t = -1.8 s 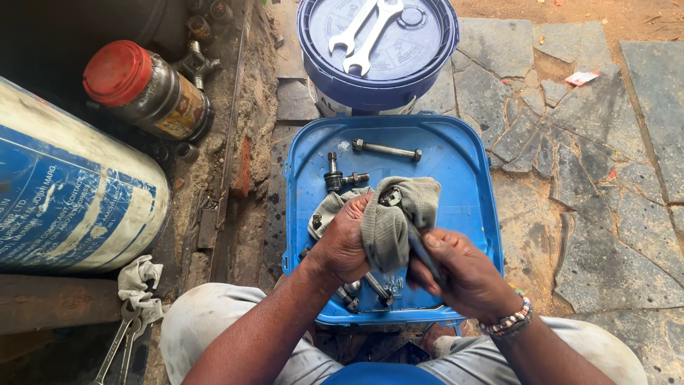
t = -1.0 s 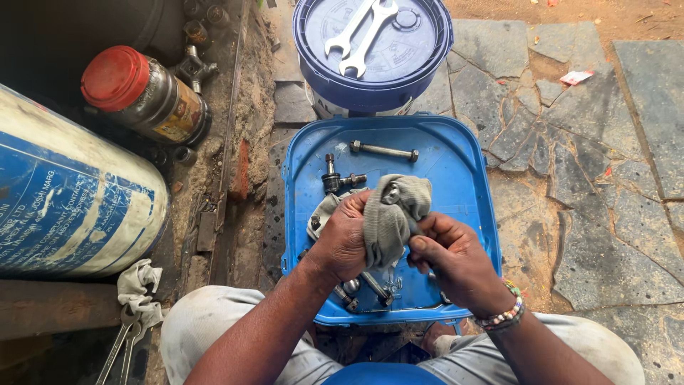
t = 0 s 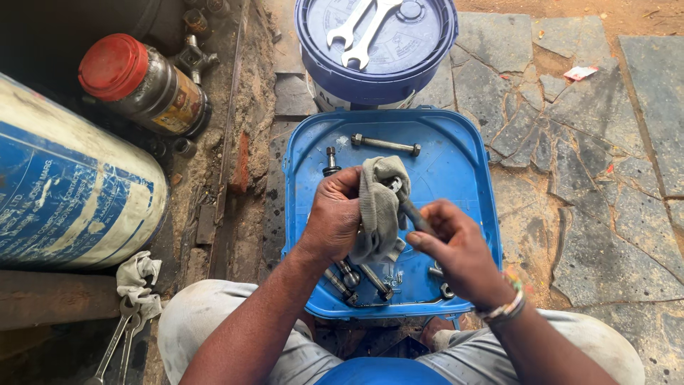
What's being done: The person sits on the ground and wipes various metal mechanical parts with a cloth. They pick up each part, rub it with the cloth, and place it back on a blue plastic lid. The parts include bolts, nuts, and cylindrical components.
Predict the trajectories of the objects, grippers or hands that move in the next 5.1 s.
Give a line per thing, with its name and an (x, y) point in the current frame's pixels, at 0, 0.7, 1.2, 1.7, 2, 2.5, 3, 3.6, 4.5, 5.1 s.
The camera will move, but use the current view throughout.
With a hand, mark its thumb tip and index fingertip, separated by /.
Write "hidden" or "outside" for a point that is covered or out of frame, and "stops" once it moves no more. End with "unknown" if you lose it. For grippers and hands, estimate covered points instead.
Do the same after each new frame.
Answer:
grey cloth rag: (378, 209) (389, 218) (381, 223) (383, 218) (386, 220) (381, 220) (397, 213) (399, 224) (388, 225) (388, 219)
long steel bolt: (415, 217) (418, 241) (409, 223) (413, 220) (422, 219) (409, 229) (418, 241) (412, 228) (403, 240) (403, 227)
slotted steel nut: (395, 185) (399, 199) hidden hidden hidden hidden (395, 181) (400, 191) (397, 191) (390, 190)
left hand: (383, 196)/(386, 176) (394, 206)/(401, 189) (386, 188)/(384, 180) (386, 194)/(388, 187) (389, 195)/(390, 190) (391, 191)/(386, 191) (401, 212)/(408, 205) (398, 216)/(408, 206) (397, 207)/(407, 205) (392, 207)/(403, 197)
right hand: (415, 234)/(409, 232) (417, 241)/(398, 252) (403, 228)/(403, 225) (419, 232)/(408, 229) (422, 231)/(424, 219) (405, 237)/(409, 226) (418, 226)/(404, 233) (410, 232)/(402, 239) (398, 252)/(391, 249) (398, 251)/(406, 239)

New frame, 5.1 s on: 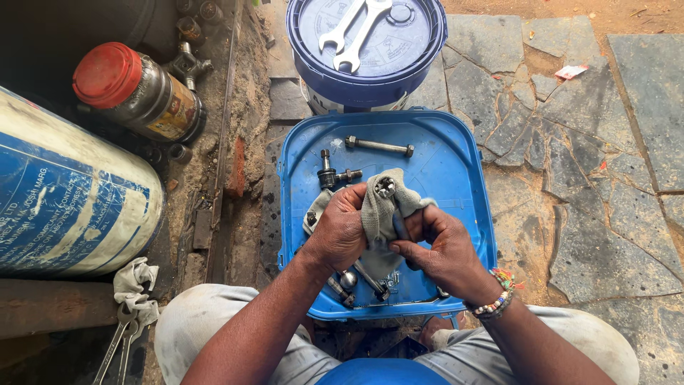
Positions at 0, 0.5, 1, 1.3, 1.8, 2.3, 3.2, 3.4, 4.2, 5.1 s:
grey cloth rag: (383, 216) (383, 215) (382, 204) (383, 209) (378, 209) (368, 206) (365, 197) (367, 208) (393, 228) (394, 229)
long steel bolt: (399, 225) (406, 220) (410, 221) (413, 213) (414, 222) (384, 234) (389, 241) (393, 226) (426, 194) (417, 197)
slotted steel nut: (385, 187) (379, 182) (371, 176) (366, 172) (370, 170) (345, 169) (342, 162) (343, 164) hidden hidden
left hand: (386, 204)/(398, 194) (382, 201)/(391, 188) (374, 196)/(384, 179) (369, 190)/(376, 173) (366, 183)/(381, 173) (333, 170)/(353, 172) (331, 162)/(356, 166) (328, 164)/(348, 161) (399, 205)/(411, 207) (401, 205)/(408, 201)
right hand: (394, 248)/(402, 236) (396, 239)/(399, 242) (416, 223)/(401, 212) (415, 227)/(428, 205) (429, 225)/(409, 234) (389, 248)/(386, 237) (393, 237)/(386, 252) (392, 244)/(398, 231) (412, 223)/(408, 200) (416, 225)/(412, 204)

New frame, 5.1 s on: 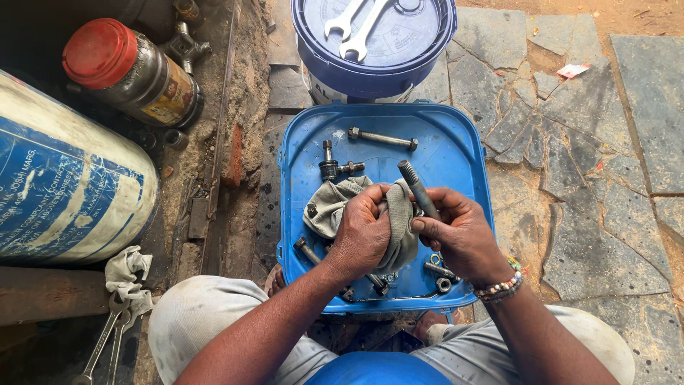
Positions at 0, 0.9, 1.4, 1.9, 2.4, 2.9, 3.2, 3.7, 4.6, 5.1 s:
grey cloth rag: (395, 225) (388, 228) (386, 234) (391, 232) (392, 236) (388, 242) (389, 244) (389, 244) (393, 247) (394, 248)
long steel bolt: (419, 192) (434, 178) (431, 180) (452, 179) (449, 182) (426, 188) (448, 184) (438, 187) stops
slotted steel nut: hidden hidden (412, 199) (405, 194) (403, 194) (410, 197) (413, 202) (405, 214) (406, 209) (406, 206)
left hand: (404, 201)/(410, 196) (405, 202)/(399, 206) (413, 211)/(415, 194) (407, 200)/(408, 192) (396, 192)/(402, 187) (406, 208)/(408, 200) (413, 215)/(410, 200) (416, 223)/(419, 211) (416, 223)/(419, 209) (420, 217)/(409, 196)
right hand: (417, 221)/(414, 199) (430, 205)/(425, 190) (429, 202)/(427, 198) (427, 199)/(424, 194) (420, 200)/(421, 195) (418, 209)/(416, 203) (422, 207)/(429, 203) (421, 211)/(424, 203) stops

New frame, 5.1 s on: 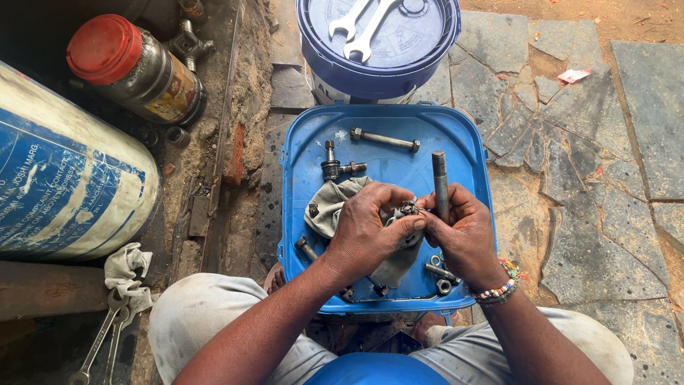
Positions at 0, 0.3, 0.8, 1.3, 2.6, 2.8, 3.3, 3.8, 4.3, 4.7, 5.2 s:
grey cloth rag: (395, 250) (394, 252) (394, 251) (382, 236) (390, 241) stops
long steel bolt: (441, 189) (442, 190) (444, 190) (432, 185) (430, 206) (427, 205) (428, 206) (419, 204) (415, 208) (416, 209) (416, 217)
slotted steel nut: (408, 209) (410, 210) (413, 212) (380, 169) (393, 182) (393, 182) (391, 185) (390, 186) (388, 192) (392, 195) (393, 206)
left hand: (423, 220)/(411, 199) (418, 225)/(425, 207) (416, 225)/(409, 214) (376, 171)/(387, 164) (389, 188)/(395, 175) (391, 192)/(398, 176) (393, 190)/(395, 182) (389, 195)/(398, 178) (395, 196)/(397, 180) (387, 183)/(390, 173) (405, 210)/(410, 195)

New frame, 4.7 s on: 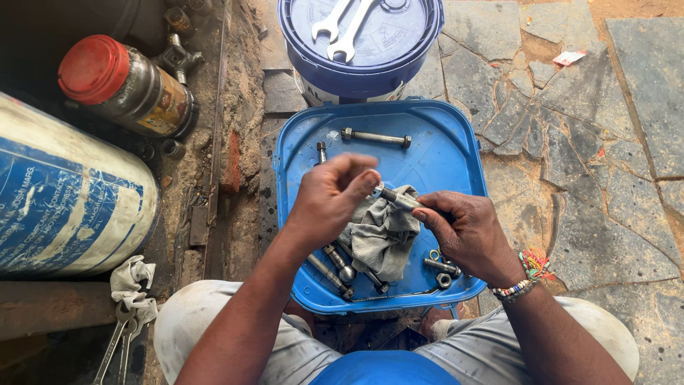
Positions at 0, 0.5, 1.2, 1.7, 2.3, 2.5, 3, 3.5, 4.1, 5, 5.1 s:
long steel bolt: (406, 202) (406, 210) (406, 206) (407, 209) (402, 209) (404, 209) (415, 216) (414, 217) (399, 212) (384, 123) (382, 117)
slotted steel nut: (379, 189) (380, 200) (384, 190) (384, 197) (380, 198) (382, 195) (389, 194) (386, 196) (383, 189) (363, 118) (364, 113)
left hand: (373, 177)/(376, 167) (391, 203)/(397, 188) (376, 193)/(374, 192) (395, 220)/(402, 194) (397, 223)/(408, 177) (383, 214)/(374, 202) (387, 218)/(383, 160) (387, 210)/(401, 183) (386, 200)/(384, 184) (282, 123)/(282, 115) (280, 124)/(281, 116)
right hand: (416, 215)/(416, 206) (415, 217)/(414, 209) (417, 215)/(411, 219) (416, 215)/(409, 220) (415, 217)/(406, 223) (415, 216)/(408, 223) (422, 210)/(410, 229) (418, 211)/(407, 229) (402, 227)/(401, 220) (385, 130)/(392, 126) (386, 124)/(392, 120)

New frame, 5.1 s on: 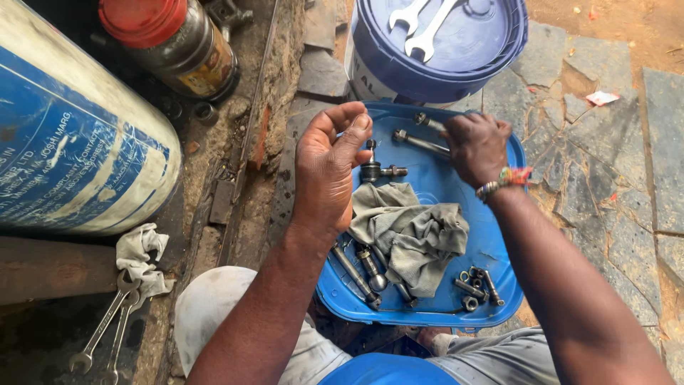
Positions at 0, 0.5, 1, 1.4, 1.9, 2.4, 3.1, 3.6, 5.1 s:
grey cloth rag: (408, 233) (408, 233) (424, 220) (328, 215) (305, 135) (283, 134) (301, 135) (299, 152) (373, 225)
long steel bolt: (436, 126) (442, 133) (442, 133) (442, 133) (442, 133) (442, 133) (442, 133) (439, 128) (501, 193)
slotted steel nut: (420, 119) (415, 121) (415, 121) (415, 121) (415, 121) (415, 121) (415, 121) (415, 117) (485, 162)
slotted steel nut: hidden hidden hidden hidden (407, 193) (407, 195) (436, 165) stops
left hand: (364, 121)/(361, 111) (363, 121)/(362, 114) (385, 137)/(390, 137) (353, 145)/(380, 141) (309, 118)/(307, 118) (292, 122)/(289, 122) (297, 130)/(293, 130) (303, 141)/(297, 140) (378, 272)/(382, 267)
right hand: (440, 135)/(446, 131) (431, 172)/(441, 159) (480, 197)/(473, 191) (393, 255)/(365, 217) (399, 266)/(406, 257) (408, 199)/(424, 188) (435, 169)/(444, 157) (456, 141)/(460, 128) (489, 208)/(499, 205)

